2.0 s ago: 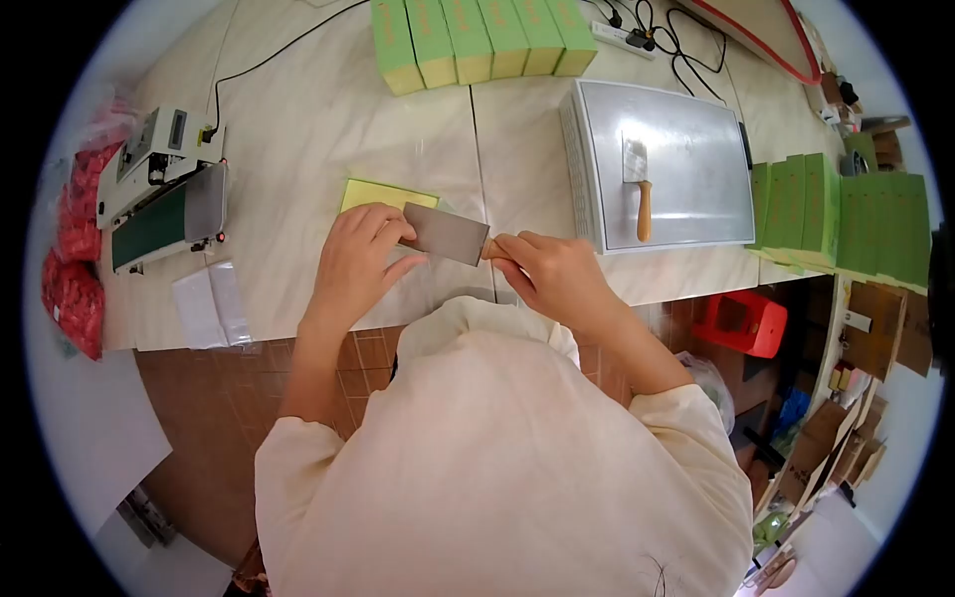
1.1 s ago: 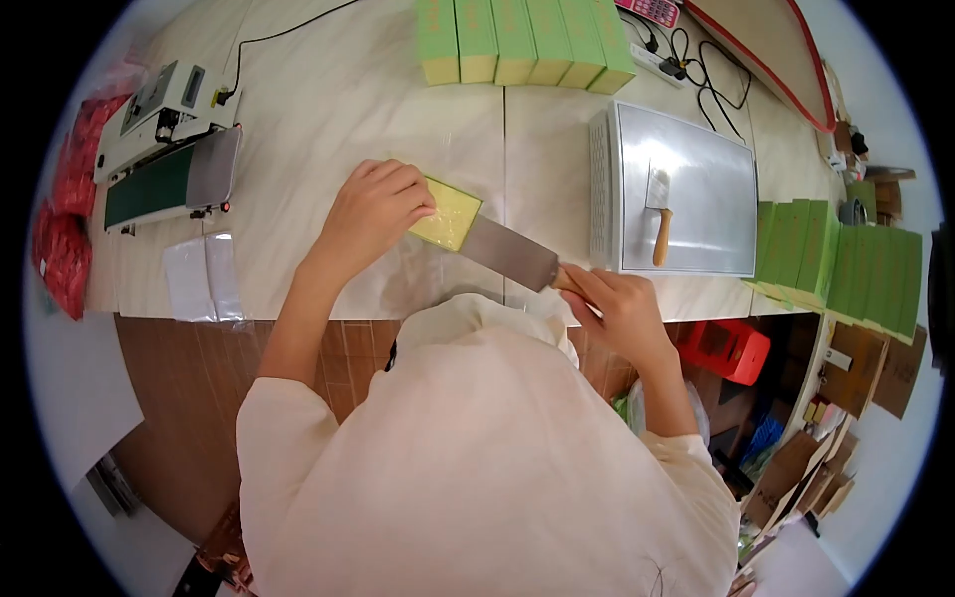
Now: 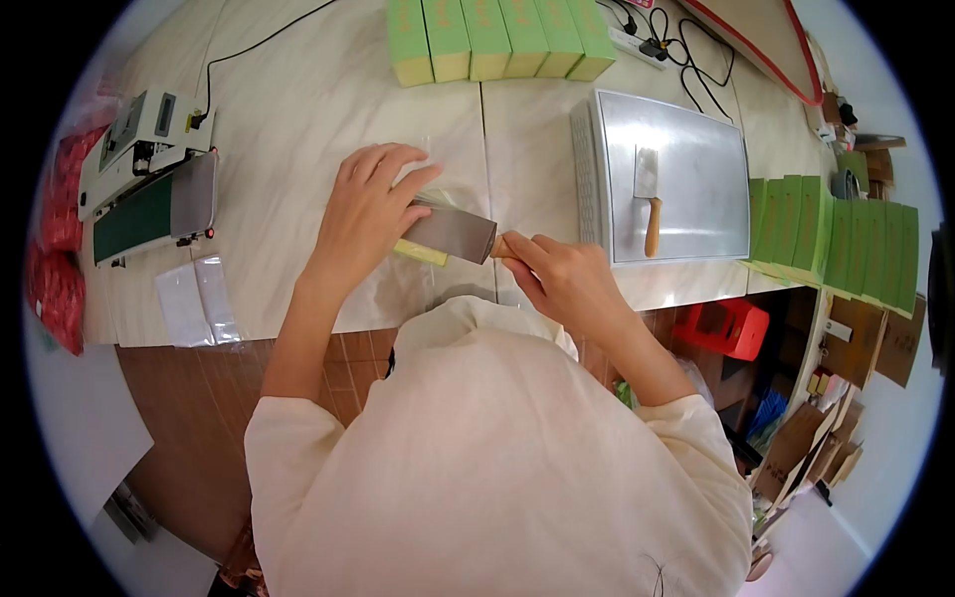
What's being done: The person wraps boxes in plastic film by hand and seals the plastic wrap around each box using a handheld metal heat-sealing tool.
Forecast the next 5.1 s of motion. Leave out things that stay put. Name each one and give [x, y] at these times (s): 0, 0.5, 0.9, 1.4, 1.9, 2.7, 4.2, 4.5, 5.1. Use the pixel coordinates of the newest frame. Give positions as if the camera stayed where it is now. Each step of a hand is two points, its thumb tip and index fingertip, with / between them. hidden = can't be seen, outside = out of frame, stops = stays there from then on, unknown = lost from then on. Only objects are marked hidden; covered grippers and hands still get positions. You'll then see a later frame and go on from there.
green box with yellow ends in clear film: [413, 233] [409, 233] [404, 223] [497, 180] [512, 230] [489, 217] [474, 208] stops
metal sealing blade with wooden handle: [477, 240] [487, 245] [702, 220] [688, 233] stops
metal sealing blade with wooden handle: [649, 199] [649, 199] [649, 199] [649, 199] [649, 199] [649, 199] [558, 243] [560, 238] [579, 223]
left hand: [422, 195]/[422, 178] [408, 231]/[416, 212] [392, 249]/[370, 168] [512, 207]/[444, 169] [447, 206]/[448, 173] [481, 220]/[475, 222] [469, 216]/[471, 212] [471, 215]/[475, 213] [464, 221]/[470, 214]
right hand: [510, 258]/[510, 252] [520, 263]/[520, 255] [702, 238]/[696, 242] [573, 247]/[611, 211] [514, 277]/[562, 226] [653, 221]/[671, 213] [578, 260]/[588, 253] [579, 256]/[589, 248] [602, 251]/[605, 236]

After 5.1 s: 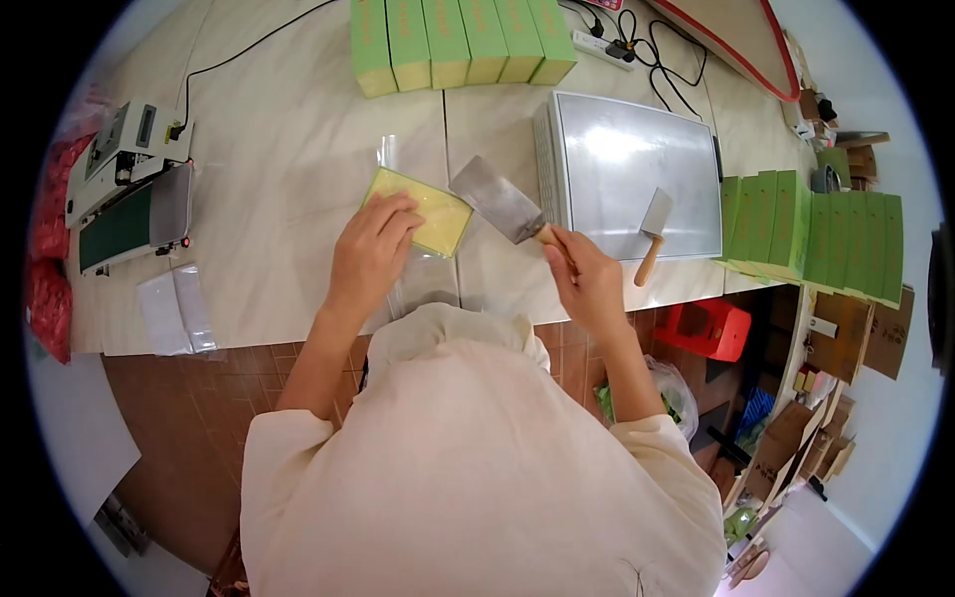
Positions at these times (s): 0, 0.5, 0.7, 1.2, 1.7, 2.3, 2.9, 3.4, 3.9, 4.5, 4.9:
metal sealing blade with wooden handle: [522, 221] [451, 236] [448, 235] [453, 241] [540, 262] [468, 236] [522, 264] [452, 229] [445, 229] [438, 214] [447, 218]
left hand: [409, 223]/[413, 217] [368, 236]/[386, 198] [398, 247]/[415, 220] [420, 232]/[424, 224] [425, 209]/[412, 205] [364, 165]/[393, 151] [338, 177]/[380, 147] [333, 181]/[398, 156] stops
right hand: [549, 249]/[552, 234] [486, 261]/[486, 242] [484, 260]/[482, 239] [481, 265]/[480, 245] [569, 285]/[568, 267] [499, 259]/[498, 243] [556, 293]/[553, 268] [487, 254]/[482, 225] [478, 253]/[470, 219] [469, 238]/[463, 201] [475, 245]/[473, 213]

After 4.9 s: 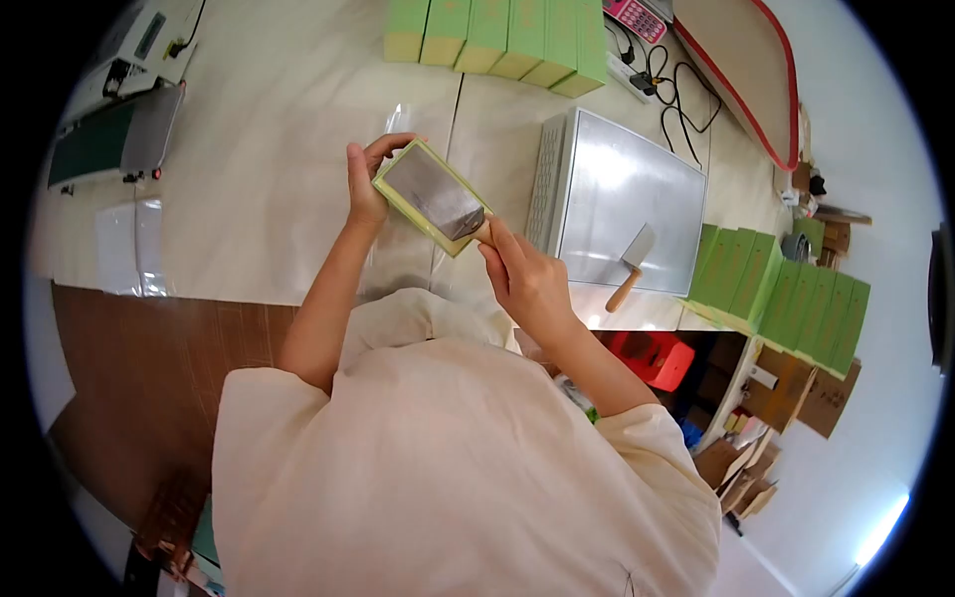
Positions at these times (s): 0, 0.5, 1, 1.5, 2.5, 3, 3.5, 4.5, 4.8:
green box with yellow ends in clear film: [430, 200] [435, 199] [424, 197] [371, 200] [437, 212] [437, 204] [458, 207] [442, 190] [433, 186]
metal sealing blade with wooden handle: [631, 264] [631, 264] [631, 264] [631, 264] [631, 264] [633, 265] [648, 259] [522, 264] [503, 251]
metal sealing blade with wooden handle: [461, 216] [605, 220] [608, 232] stops
left hand: [348, 142]/[416, 140] [353, 147]/[413, 141] [360, 218]/[378, 218] [288, 166]/[340, 146] [369, 138]/[365, 133] [454, 249]/[443, 241] [503, 207]/[471, 201] [448, 222]/[447, 210] [418, 239]/[421, 227]
right hand: [482, 250]/[490, 218] [605, 238]/[603, 239] [396, 216]/[441, 144] [448, 291]/[483, 237] [506, 207]/[512, 195] [636, 278]/[649, 288] [647, 281]/[650, 284] [537, 285]/[543, 282] [513, 275]/[517, 267]

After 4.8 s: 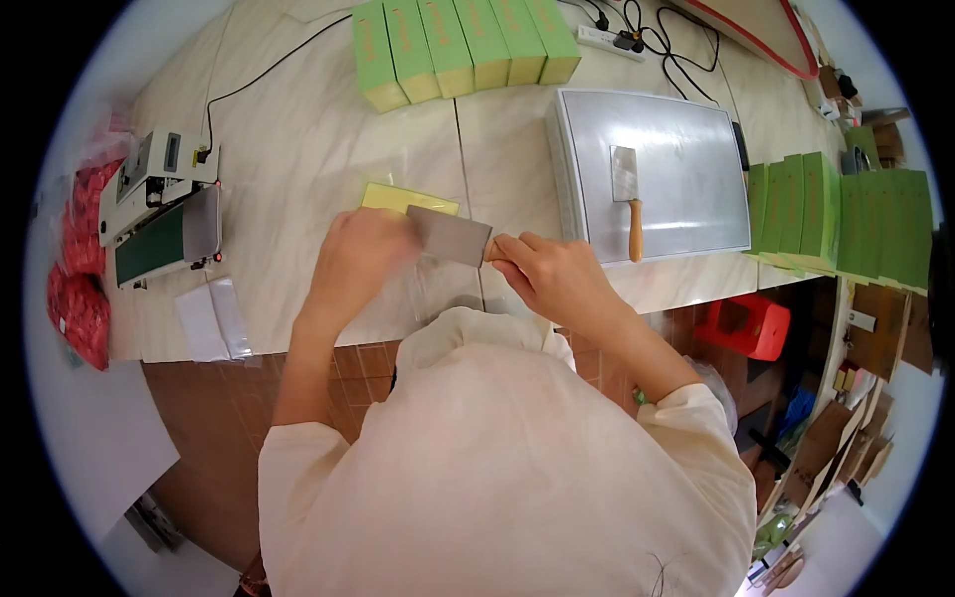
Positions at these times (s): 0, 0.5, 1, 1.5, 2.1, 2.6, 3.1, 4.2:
green box with yellow ends in clear film: [406, 207] [413, 219] [417, 215] [407, 223] [409, 227] [410, 216] [512, 198] [420, 232]
metal sealing blade with wooden handle: [476, 245] [512, 258] [474, 258] [468, 226] [463, 226] [689, 210] [672, 214] [672, 214]
left hand: [408, 256]/[405, 244] [406, 226]/[398, 221] [404, 211]/[398, 205] [415, 194]/[418, 166] [404, 222]/[408, 205] [400, 248]/[383, 178] [527, 229]/[474, 191] [394, 230]/[397, 231]
right hand: [499, 265]/[502, 256] [536, 284]/[539, 259] [505, 273]/[508, 262] [497, 240]/[504, 235] [490, 236]/[499, 235] [698, 220]/[686, 227] [520, 243]/[566, 206] [631, 212]/[652, 203]

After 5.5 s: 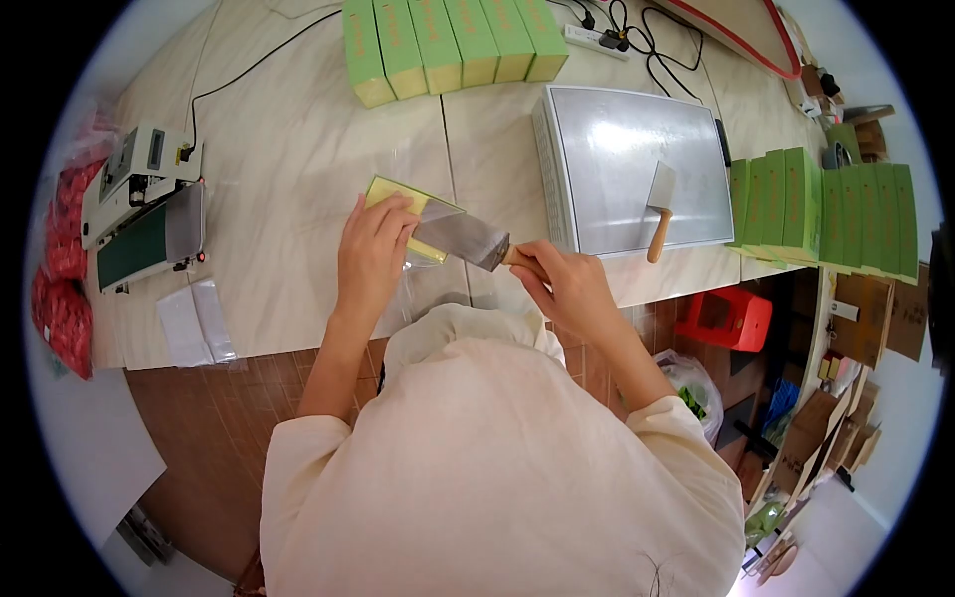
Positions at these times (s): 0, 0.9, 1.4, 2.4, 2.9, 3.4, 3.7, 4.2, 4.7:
metal sealing blade with wooden handle: [489, 248] [508, 220] [442, 244] [510, 271] [455, 246] [503, 273] [494, 271] [430, 226] [440, 236]
left hand: [408, 223]/[408, 217] [402, 231]/[403, 227] [377, 253]/[397, 224] [412, 217]/[400, 215] [343, 182]/[383, 166] [328, 183]/[372, 163] [319, 182]/[383, 156] [325, 178]/[387, 156] [328, 178]/[371, 166]
right hand: [516, 269]/[528, 259] [535, 246]/[544, 232] [473, 266]/[478, 250] [549, 286]/[551, 268] [485, 265]/[492, 252] [531, 300]/[533, 284] [527, 295]/[530, 278] [453, 254]/[461, 242] [466, 262]/[473, 251]

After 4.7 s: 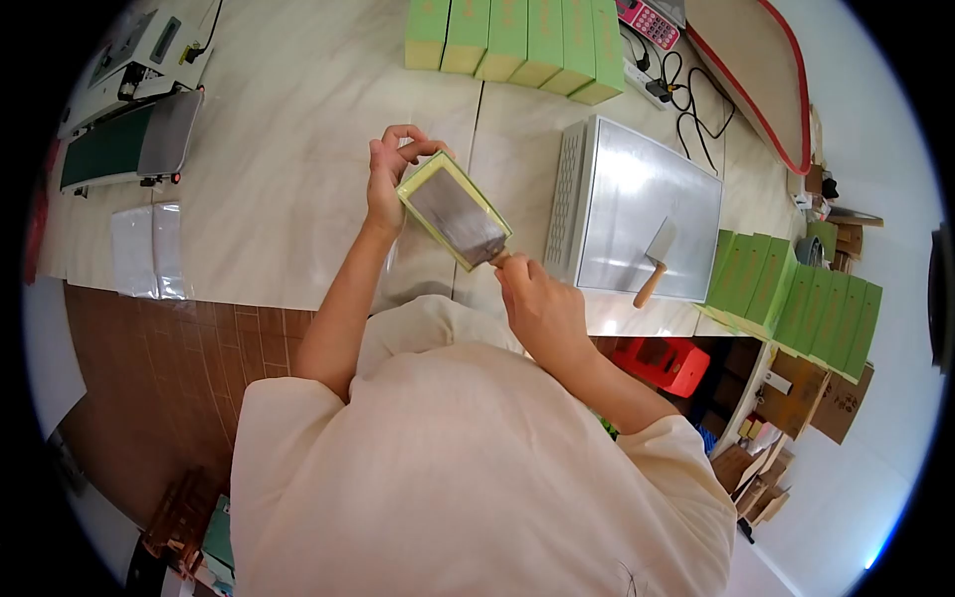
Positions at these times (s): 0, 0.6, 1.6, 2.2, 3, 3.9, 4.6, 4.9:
green box with yellow ends in clear film: [451, 212] [448, 211] [483, 172] outside outside stops
metal sealing blade with wooden handle: [480, 242] [482, 233] [627, 241] stops
green box with round logo: [719, 266] [719, 266] [719, 266] [719, 266] [719, 266] [728, 223] [462, 251] [483, 316]
left hand: [373, 138]/[419, 138] [371, 139]/[413, 140] [467, 147]/[461, 120] [371, 110]/[373, 104] [413, 178]/[418, 173] [661, 256]/[657, 258] [422, 224]/[432, 204] [401, 229]/[392, 182]
right hand: [501, 276]/[513, 268] [499, 268]/[512, 261] [481, 228]/[525, 185] outside [713, 209]/[739, 214] [737, 301]/[794, 281] [466, 279]/[505, 247] [469, 335]/[518, 321]

